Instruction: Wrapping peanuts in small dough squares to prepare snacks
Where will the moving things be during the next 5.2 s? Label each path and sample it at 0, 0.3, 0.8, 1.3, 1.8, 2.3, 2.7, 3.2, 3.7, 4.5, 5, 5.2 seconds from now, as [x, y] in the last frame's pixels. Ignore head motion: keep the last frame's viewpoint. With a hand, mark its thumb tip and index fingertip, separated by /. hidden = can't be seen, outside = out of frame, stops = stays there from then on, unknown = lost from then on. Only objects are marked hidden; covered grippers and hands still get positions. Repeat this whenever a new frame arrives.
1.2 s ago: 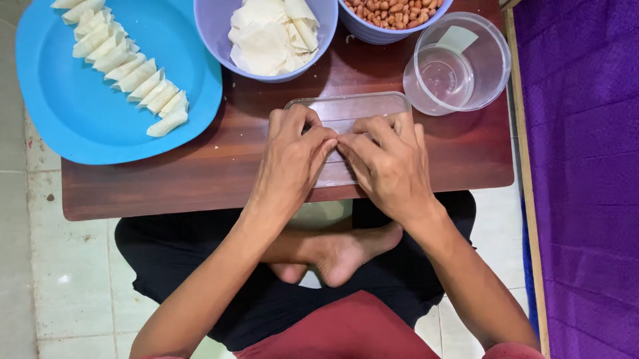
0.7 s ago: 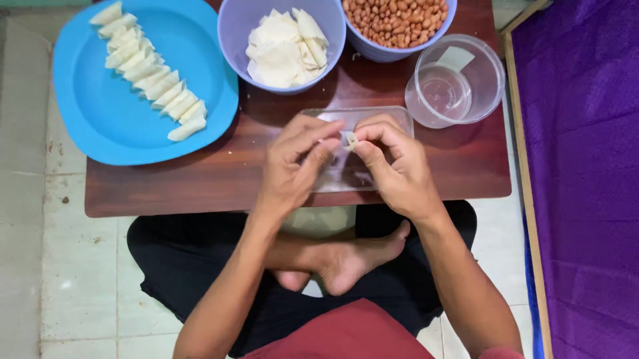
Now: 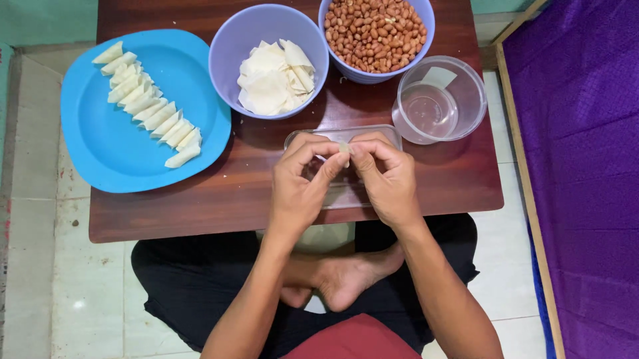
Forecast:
small folded dough wrapper: [343, 149] [354, 148] [388, 152] [385, 148] [382, 153] [389, 159] [389, 162] [387, 155] [386, 155] [394, 166] stops
left hand: [347, 155]/[344, 147] [354, 153]/[353, 151] [386, 154]/[386, 154] [383, 149]/[385, 151] [380, 154]/[383, 162] [388, 162]/[391, 159] [388, 164]/[389, 157] [383, 157]/[384, 155] [383, 157]/[384, 158] [392, 169]/[391, 161] [400, 172]/[396, 163] [400, 170]/[396, 162]
right hand: [354, 145]/[345, 158] [405, 151]/[392, 143] [463, 109]/[433, 124] [461, 175]/[409, 152] [408, 181]/[390, 149] [398, 163]/[402, 149] [408, 154]/[401, 165] [448, 111]/[438, 136] [420, 186]/[397, 157] [408, 170]/[404, 154] [405, 170]/[405, 162] [404, 173]/[404, 165]

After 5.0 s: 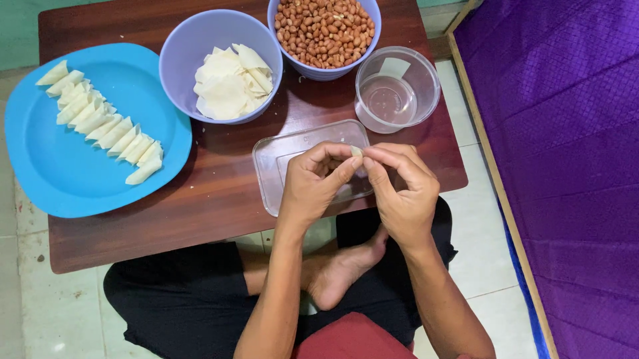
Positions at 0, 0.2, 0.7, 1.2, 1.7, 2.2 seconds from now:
small folded dough wrapper: [356, 156] [356, 154] [353, 153] [353, 160] [349, 164] [352, 180]
left hand: [362, 161]/[358, 153] [362, 159]/[358, 152] [359, 158]/[355, 151] [364, 164]/[360, 146] [362, 169]/[356, 156] [352, 188]/[357, 177]
right hand: [365, 158]/[364, 150] [364, 161]/[363, 153] [369, 162]/[361, 148] [362, 173]/[358, 157] [361, 170]/[361, 164] [355, 183]/[363, 162]

